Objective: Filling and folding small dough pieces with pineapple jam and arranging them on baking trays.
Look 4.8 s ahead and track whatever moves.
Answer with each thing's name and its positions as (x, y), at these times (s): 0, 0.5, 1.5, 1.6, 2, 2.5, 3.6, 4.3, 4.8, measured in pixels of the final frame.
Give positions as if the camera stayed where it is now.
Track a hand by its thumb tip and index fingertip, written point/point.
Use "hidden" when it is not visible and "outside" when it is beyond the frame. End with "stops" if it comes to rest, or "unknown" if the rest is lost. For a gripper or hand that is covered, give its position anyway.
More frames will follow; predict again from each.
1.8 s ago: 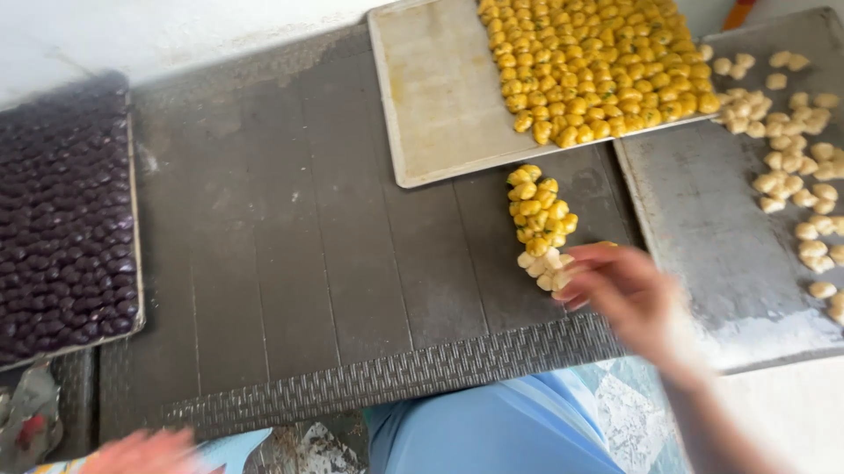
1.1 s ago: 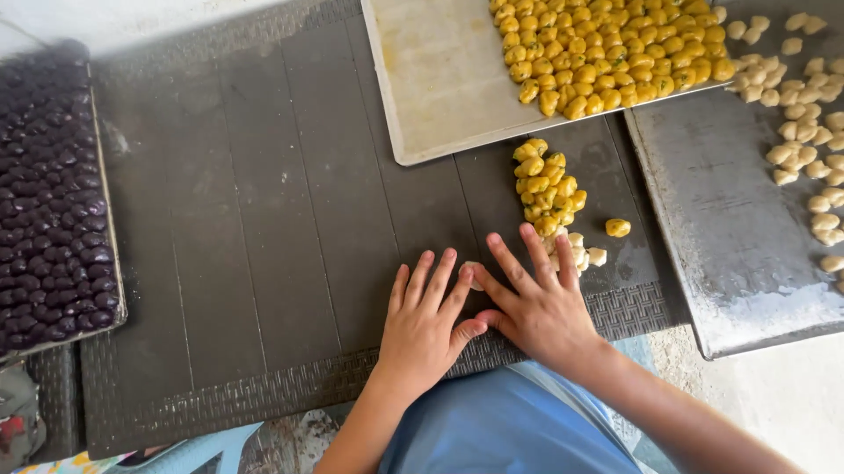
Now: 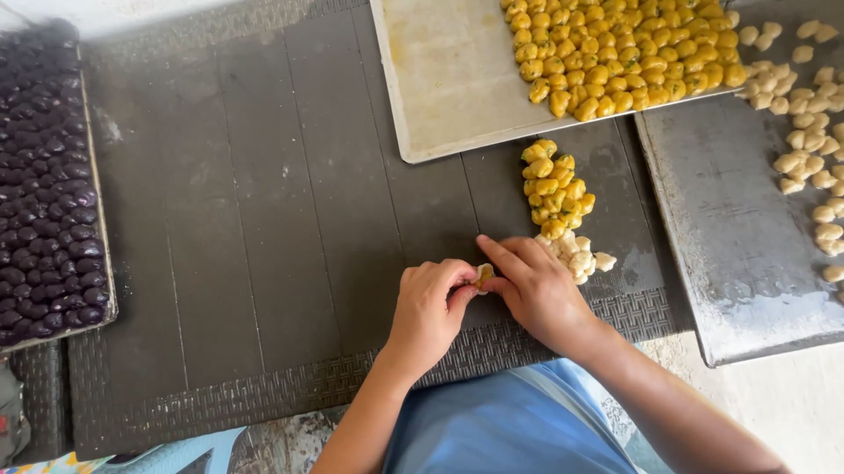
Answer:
white dough piece: (484, 276) (494, 288) (476, 266) (474, 266) (472, 269) (486, 272) (442, 129) stops
left hand: (475, 289)/(471, 281) (478, 299)/(477, 273) (470, 272)/(467, 260) (462, 276)/(450, 256) (443, 278)/(448, 273) (480, 270)/(473, 269) (498, 332)/(490, 280) (493, 332)/(495, 292) (481, 272)/(478, 274)
right hand: (485, 280)/(480, 259) (498, 287)/(488, 268) (476, 267)/(475, 252) (468, 255)/(467, 241) (464, 282)/(467, 240) (626, 244)/(600, 222) (510, 283)/(514, 249) (586, 229)/(590, 215) (493, 303)/(495, 294)

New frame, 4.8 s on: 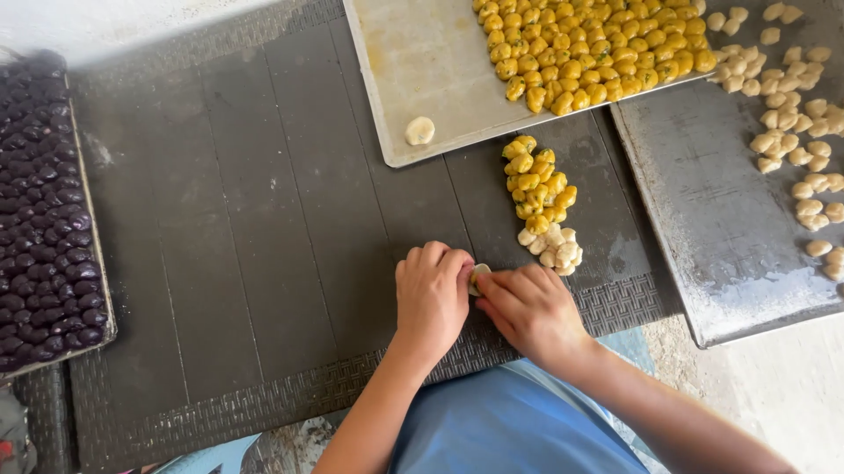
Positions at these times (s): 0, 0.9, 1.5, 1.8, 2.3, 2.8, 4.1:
white dough piece: (480, 276) (471, 263) (465, 273) (473, 276) (473, 277) (464, 207) (449, 153)
left hand: (470, 269)/(467, 271) (476, 283)/(463, 260) (464, 272)/(459, 271) (466, 283)/(449, 265) (442, 270)/(449, 247) (461, 225)/(461, 214) (488, 336)/(473, 287)
right hand: (481, 298)/(483, 289) (474, 267)/(468, 257) (472, 271)/(461, 255) (462, 274)/(467, 247) (465, 286)/(465, 247) (583, 251)/(567, 234) (566, 216)/(583, 210)

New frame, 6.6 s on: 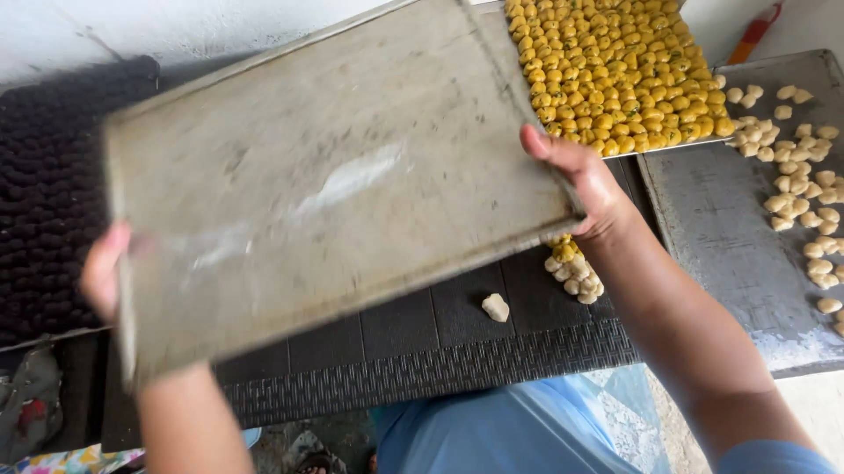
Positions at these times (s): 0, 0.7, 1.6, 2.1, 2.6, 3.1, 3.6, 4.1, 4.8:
white dough piece: hidden (463, 156) (449, 166) stops
white dough piece: (483, 180) (483, 180) (476, 175) (473, 162) stops
white dough piece: (496, 307) (496, 307) (496, 307) (496, 307) (496, 307) (488, 311) (480, 312) (482, 319) (499, 291)
empty metal baking tray: (330, 191) (350, 99) (349, 118) stops
yellow pineapple jam ball: hidden hidden hidden hidden hidden hidden (480, 311) (484, 319) (497, 290)
left hand: (110, 242)/(142, 207) (460, 161)/(453, 163) (481, 147)/(473, 160) (450, 160)/(449, 146) (482, 235)/(487, 229) (489, 331)/(491, 301) (465, 318)/(460, 313) (486, 332)/(477, 318) (489, 307)/(484, 286)
right hand: (538, 122)/(475, 139) (460, 26)/(469, 61) (476, 138)/(467, 128) (466, 159)/(470, 143) (493, 142)/(486, 131) (513, 316)/(508, 295) (491, 324)/(488, 312) (489, 322)/(491, 294) (505, 298)/(496, 279)

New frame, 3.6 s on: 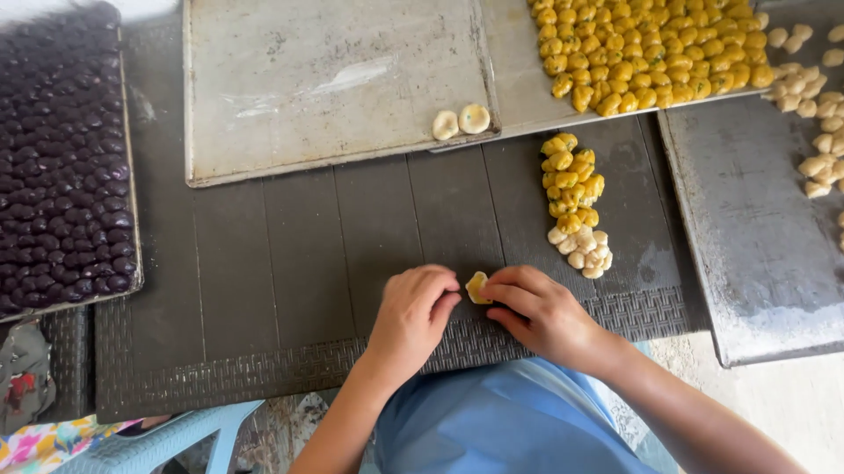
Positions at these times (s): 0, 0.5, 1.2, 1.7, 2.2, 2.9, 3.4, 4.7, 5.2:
white dough piece: (477, 287) (480, 294) (497, 267) (484, 273) (484, 265) (480, 272) (487, 273) (419, 117) (419, 121)
yellow pineapple jam ball: (477, 286) (481, 294) (494, 267) (486, 273) hidden hidden hidden hidden hidden
left hand: (461, 293)/(455, 288) (483, 308)/(474, 294) (484, 285)/(479, 263) (483, 278)/(474, 263) (484, 274)/(474, 240) (485, 290)/(461, 241) (475, 271)/(475, 253) (413, 113)/(422, 97) (450, 279)/(448, 262)
right hand: (489, 300)/(486, 287) (486, 297)/(489, 268) (503, 274)/(494, 254) (487, 296)/(480, 265) (497, 274)/(503, 248) (477, 280)/(476, 232) (493, 242)/(494, 233) (606, 279)/(612, 239) (613, 259)/(613, 234)

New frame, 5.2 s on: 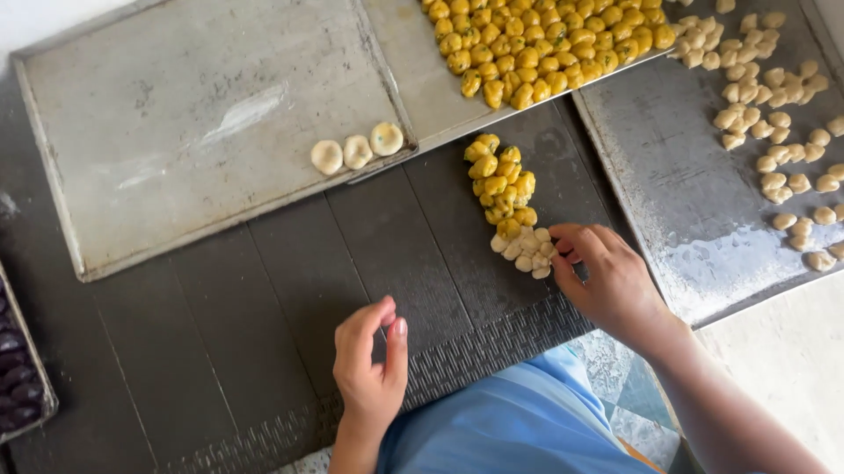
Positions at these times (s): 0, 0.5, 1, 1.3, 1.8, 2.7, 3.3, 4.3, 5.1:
white dough piece: hidden hidden (447, 309) (445, 306) (445, 305) (444, 316) (432, 283) (438, 300) (412, 268)
yellow pineapple jam ball: hidden hidden hidden hidden (559, 161) (483, 237) (433, 287) hidden hidden
left hand: (398, 323)/(392, 306) (418, 319)/(422, 299) (469, 354)/(445, 297) (461, 348)/(446, 298) (464, 354)/(452, 305) (437, 320)/(433, 307) (439, 299)/(425, 282) (327, 186)/(336, 168) (373, 234)/(382, 222)
right hand: (558, 259)/(553, 234) (486, 296)/(473, 281) (455, 335)/(447, 290) (542, 188)/(511, 163) (544, 184)/(537, 161) (442, 326)/(438, 305) (445, 284)/(435, 275) (433, 312)/(426, 268) (419, 291)/(422, 282)

